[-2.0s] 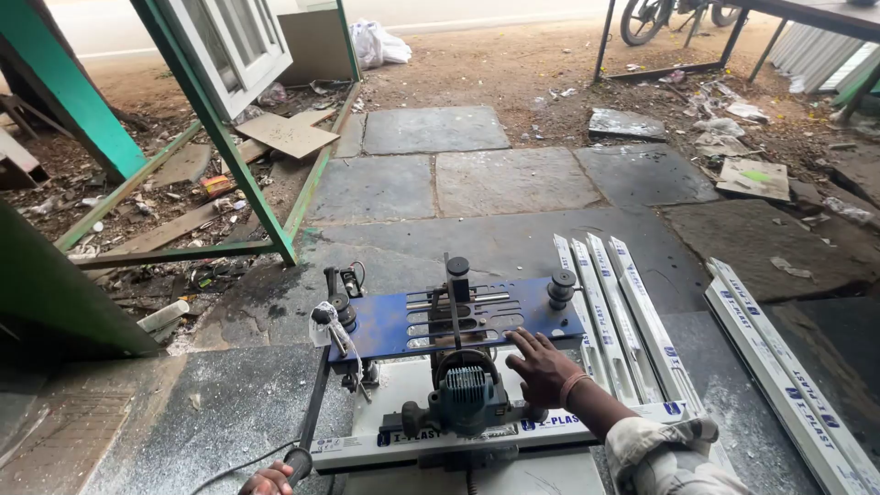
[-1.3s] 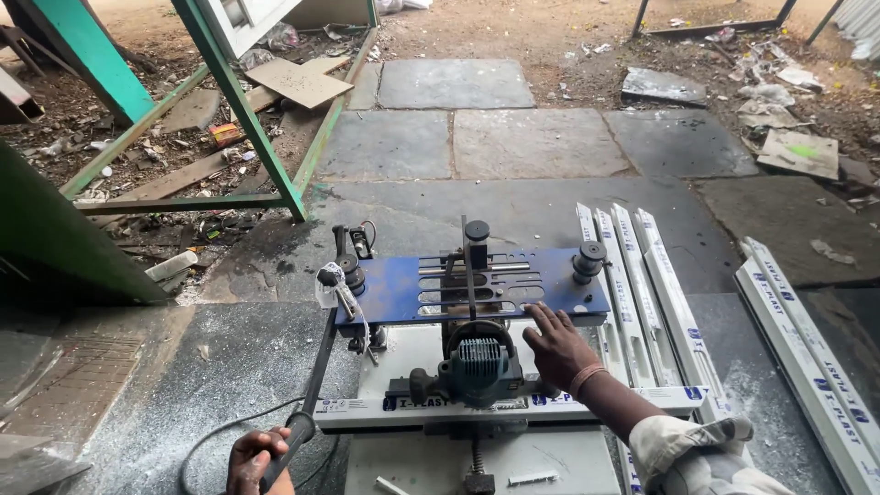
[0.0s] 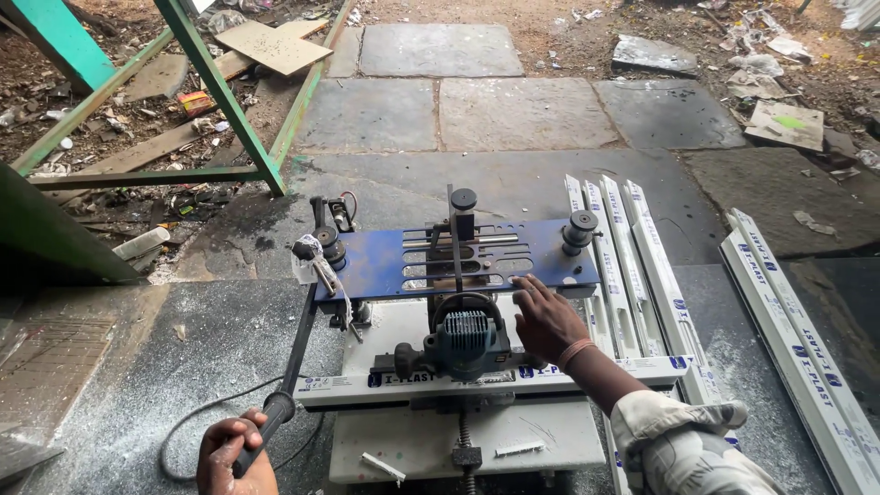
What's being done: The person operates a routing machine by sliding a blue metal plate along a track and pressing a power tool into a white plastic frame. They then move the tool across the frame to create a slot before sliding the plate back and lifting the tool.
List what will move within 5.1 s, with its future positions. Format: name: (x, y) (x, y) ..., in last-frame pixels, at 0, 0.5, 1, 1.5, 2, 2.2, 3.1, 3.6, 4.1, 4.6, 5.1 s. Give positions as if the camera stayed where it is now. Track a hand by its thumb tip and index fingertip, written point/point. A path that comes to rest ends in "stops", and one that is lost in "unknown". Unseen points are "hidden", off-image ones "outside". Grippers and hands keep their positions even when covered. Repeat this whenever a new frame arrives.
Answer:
right hand: (518, 316)/(517, 295) (529, 316)/(562, 272) (544, 317)/(555, 275) (541, 316)/(561, 275) (537, 317)/(557, 270) stops

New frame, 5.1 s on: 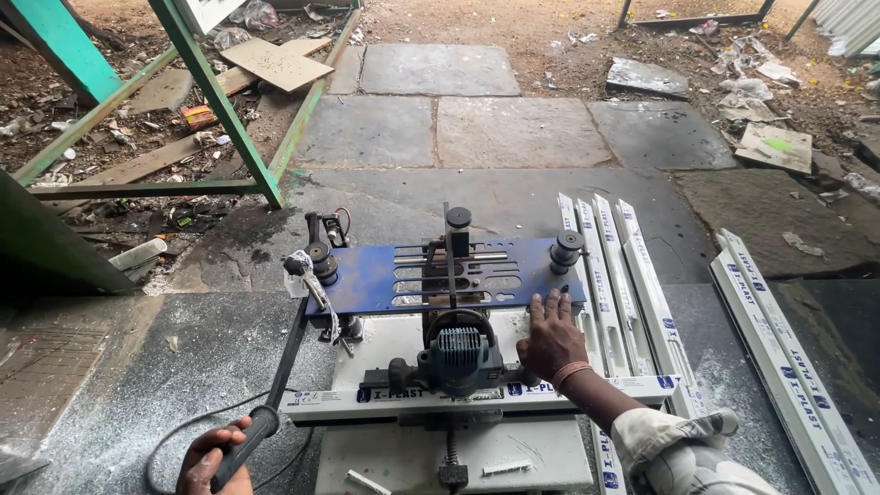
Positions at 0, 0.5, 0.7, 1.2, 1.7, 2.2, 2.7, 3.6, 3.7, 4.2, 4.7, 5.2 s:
black lever handle: (265, 418) (262, 417) (264, 421) (262, 419) (265, 418) (266, 418) (270, 408) (256, 422) (257, 423) (256, 424) (253, 425) (252, 430)
left hand: (215, 450)/(228, 433) (209, 450)/(220, 433) (211, 449)/(223, 436) (208, 448)/(221, 433) (214, 448)/(229, 428) (218, 447)/(231, 430) (226, 432)/(238, 418) (202, 456)/(218, 439) stops
right hand: (530, 338)/(542, 294) (532, 340)/(541, 295) (534, 342)/(543, 296) (523, 341)/(562, 295) (526, 344)/(559, 292) (523, 343)/(553, 292) (523, 334)/(553, 290) (526, 339)/(550, 292) (522, 344)/(549, 293) (518, 355)/(547, 292) stops

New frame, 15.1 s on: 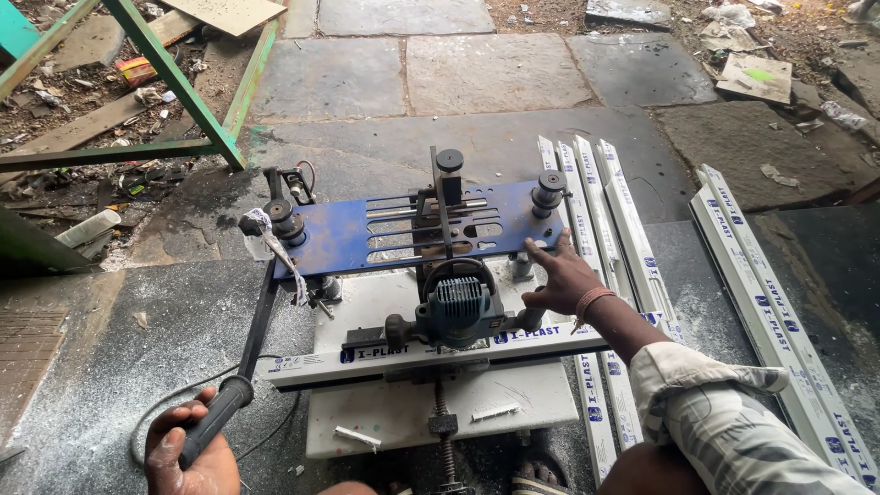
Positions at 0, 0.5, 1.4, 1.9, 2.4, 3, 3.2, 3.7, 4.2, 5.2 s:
right hand: (524, 302)/(525, 240) (525, 302)/(525, 240) (524, 302)/(525, 239) (529, 304)/(544, 232) stops

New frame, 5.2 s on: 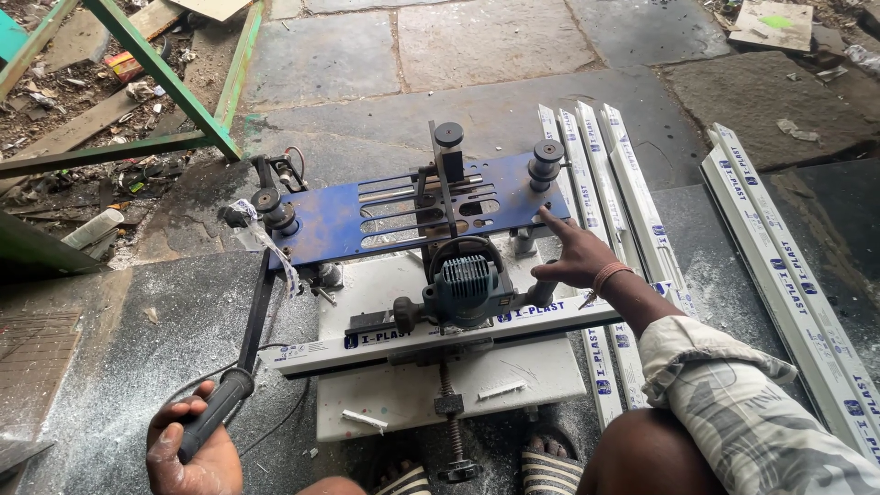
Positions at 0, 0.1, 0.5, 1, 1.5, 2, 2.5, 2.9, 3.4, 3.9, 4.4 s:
left hand: (171, 423)/(183, 402) (171, 423)/(183, 402) (172, 424)/(184, 403) (172, 427)/(186, 408) (170, 429)/(184, 408) (169, 427)/(184, 407) (171, 428)/(184, 406) (172, 425)/(178, 395) (173, 426)/(169, 388) stops

